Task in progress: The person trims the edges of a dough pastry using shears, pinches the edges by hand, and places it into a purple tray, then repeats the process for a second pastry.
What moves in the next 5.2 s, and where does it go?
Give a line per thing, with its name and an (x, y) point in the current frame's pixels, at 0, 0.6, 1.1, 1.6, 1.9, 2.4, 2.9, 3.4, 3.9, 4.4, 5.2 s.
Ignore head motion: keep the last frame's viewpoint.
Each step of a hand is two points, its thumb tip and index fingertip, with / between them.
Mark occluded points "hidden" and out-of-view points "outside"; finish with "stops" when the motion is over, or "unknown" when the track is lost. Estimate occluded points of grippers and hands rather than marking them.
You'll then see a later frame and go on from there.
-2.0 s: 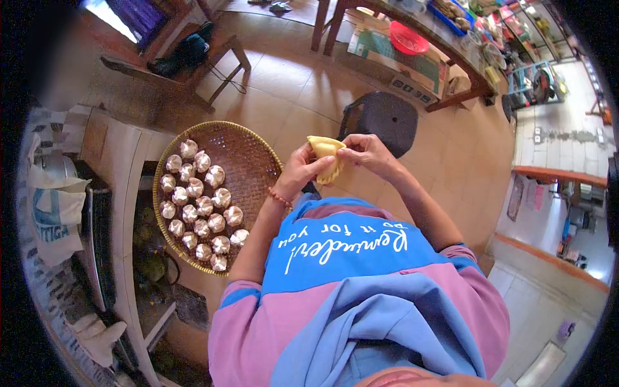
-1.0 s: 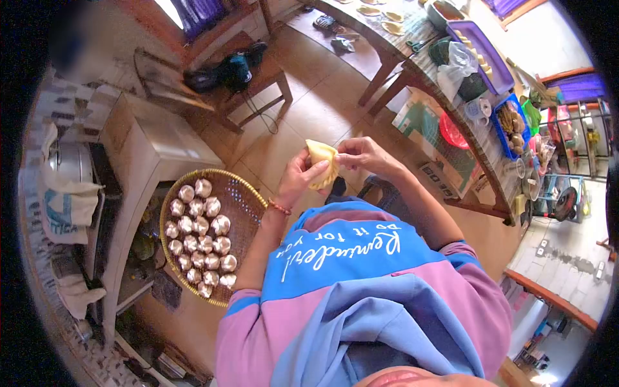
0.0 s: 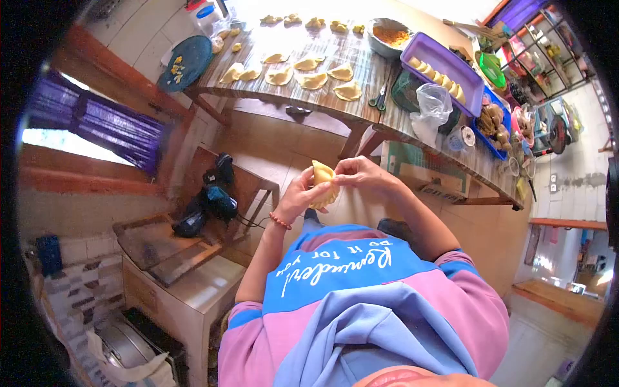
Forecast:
half-moon dough pastry: (324, 182) (347, 133) (394, 96) (411, 91) (413, 82) (401, 73) (402, 76) (406, 76) (405, 79) (404, 80) (431, 66)
left hand: (327, 183)/(329, 173) (348, 131)/(350, 124) (395, 95)/(394, 90) (414, 89)/(410, 84) (418, 79)/(415, 76) (404, 69)/(404, 65) (403, 73)/(405, 69) (409, 72)/(405, 77) (411, 75)/(405, 80) (408, 77)/(403, 81) (426, 54)/(433, 64)
right hand: (335, 179)/(337, 182) (357, 129)/(356, 137) (404, 90)/(400, 96) (419, 88)/(416, 93) (422, 79)/(419, 85) (410, 68)/(408, 74) (411, 68)/(409, 73) (415, 66)/(414, 73) (415, 69)/(413, 71) (419, 68)/(415, 73) (428, 66)/(436, 68)

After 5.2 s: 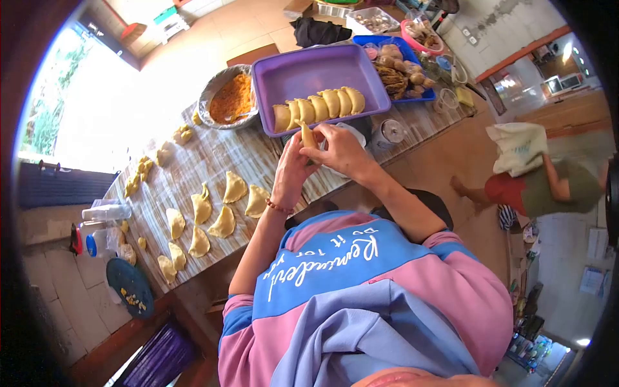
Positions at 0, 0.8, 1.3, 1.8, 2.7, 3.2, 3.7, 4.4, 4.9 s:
half-moon dough pastry: (309, 138) (356, 97) (366, 98) stops
half-moon dough pastry: (256, 201) (256, 201) (260, 198) (233, 197) (227, 192) (231, 197) (229, 202) (236, 210) (242, 212)
green-handled scissors: hidden (287, 183) (285, 185) (288, 186) (274, 203) (275, 205) (272, 201) (273, 204) (277, 205)
left hand: (293, 140)/(308, 132) (248, 195)/(243, 193) (261, 196)/(250, 194) (232, 197)/(231, 190) (223, 195)/(227, 187) (229, 201)/(231, 192) (230, 203)/(230, 192) (237, 207)/(240, 195) (234, 199)/(242, 197)
right hand: (307, 149)/(315, 134) (335, 101)/(340, 99) (284, 186)/(287, 178) (299, 193)/(295, 180) (282, 217)/(281, 209) (282, 217)/(279, 207) (284, 211)/(279, 205) (286, 214)/(283, 208) (293, 216)/(289, 208)

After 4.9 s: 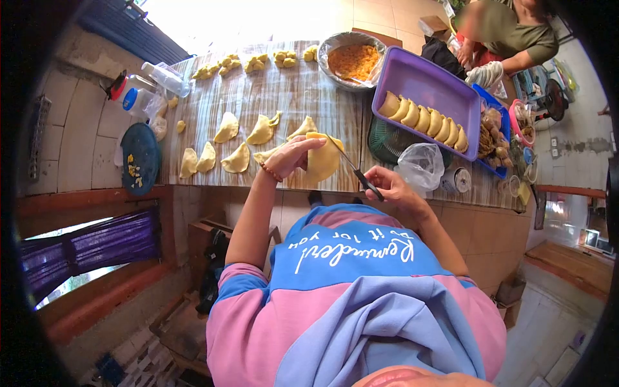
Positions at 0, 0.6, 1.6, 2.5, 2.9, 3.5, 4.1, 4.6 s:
half-moon dough pastry: (322, 158) (323, 153) (316, 144) (337, 143) (339, 144) (346, 146) (364, 148) (374, 148)
left hand: (320, 142)/(325, 146) (321, 144)/(326, 143) (314, 149)/(317, 142) (338, 149)/(341, 141) (339, 150)/(343, 140) (346, 153)/(350, 145) (364, 154)/(369, 148) (375, 155)/(380, 148)
right hand: (367, 192)/(365, 183) (360, 181)/(361, 174) (340, 164)/(336, 168) (356, 156)/(353, 161) (357, 154)/(355, 159) (361, 157)/(361, 161) (377, 157)/(375, 162) (386, 158)/(384, 162)

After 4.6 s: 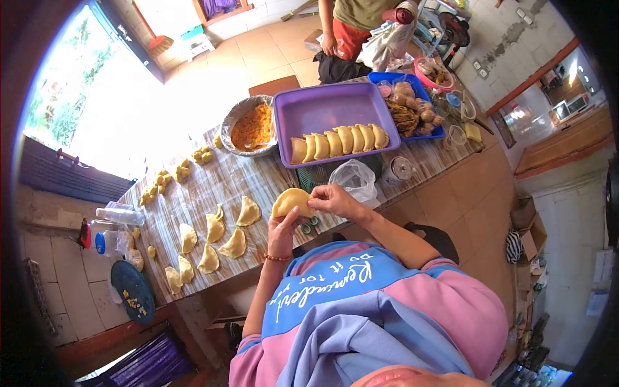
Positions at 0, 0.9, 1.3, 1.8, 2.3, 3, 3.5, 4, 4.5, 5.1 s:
half-moon dough pastry: (293, 201) (294, 205) (293, 206) (296, 208) (299, 210) (297, 209) (294, 216) (291, 221) stops
left hand: (295, 208)/(298, 199) (296, 211)/(299, 200) (294, 211)/(297, 200) (298, 212)/(301, 201) (303, 212)/(306, 204) (299, 211)/(302, 202) (297, 216)/(299, 208) (293, 220)/(296, 211) (288, 225)/(287, 217) (289, 224)/(288, 214)
right hand: (309, 204)/(310, 207) (310, 201)/(313, 207) (312, 198)/(313, 206) (309, 201)/(311, 206) (316, 199)/(315, 209) (310, 203)/(311, 206) (309, 206)/(309, 210) (302, 211)/(306, 215) (299, 214)/(300, 220) (296, 213)/(301, 218)

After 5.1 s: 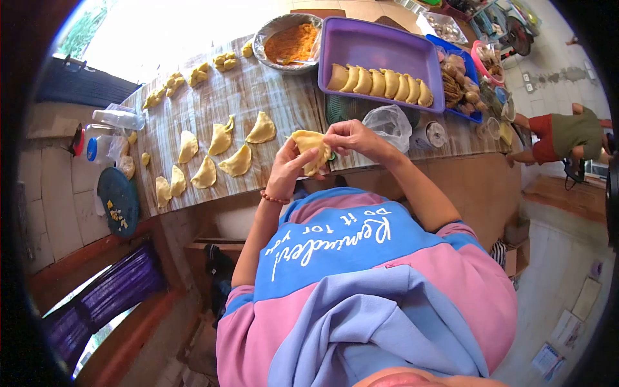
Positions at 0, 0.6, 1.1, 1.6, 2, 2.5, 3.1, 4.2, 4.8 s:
half-moon dough pastry: (311, 148) (312, 149) (317, 149) (319, 152) (321, 159) (321, 152) (327, 150) (342, 150) (342, 149)
left hand: (315, 150)/(316, 139) (314, 150)/(314, 139) (321, 152)/(321, 139) (320, 155)/(320, 142) (323, 160)/(324, 147) (322, 154)/(320, 140) (328, 152)/(327, 137) (343, 152)/(342, 134) (343, 151)/(341, 132)
right hand: (326, 141)/(329, 148) (329, 143)/(330, 149) (330, 143)/(330, 148) (333, 146)/(333, 152) (329, 150)/(330, 154) (331, 145)/(331, 152) (334, 141)/(335, 147) (349, 139)/(349, 145) (351, 137)/(351, 144)

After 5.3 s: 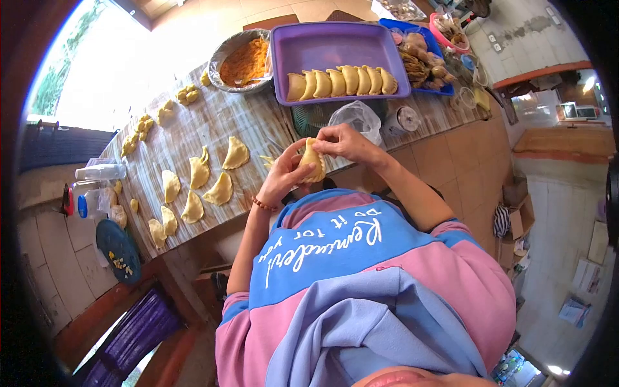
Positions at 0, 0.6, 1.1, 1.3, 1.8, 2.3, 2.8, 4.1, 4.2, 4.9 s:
half-moon dough pastry: (312, 161) (314, 159) (313, 165) (316, 163) (313, 163) (306, 171) (310, 167) (296, 57) (295, 53) (287, 62)
left hand: (314, 163)/(312, 144) (313, 157)/(315, 161) (314, 162)/(316, 163) (316, 156)/(317, 157) (314, 157)/(314, 160) (308, 162)/(308, 163) (311, 163)/(310, 164) (245, 141)/(252, 132) (236, 150)/(242, 144) (241, 150)/(230, 149)
right hand: (315, 147)/(317, 151) (319, 142)/(322, 149) (313, 148)/(315, 149) (316, 143)/(317, 146) (318, 143)/(319, 149) (307, 152)/(306, 150) (313, 142)/(314, 150) (293, 64)/(300, 61) (288, 58)/(299, 53) (291, 168)/(296, 161)

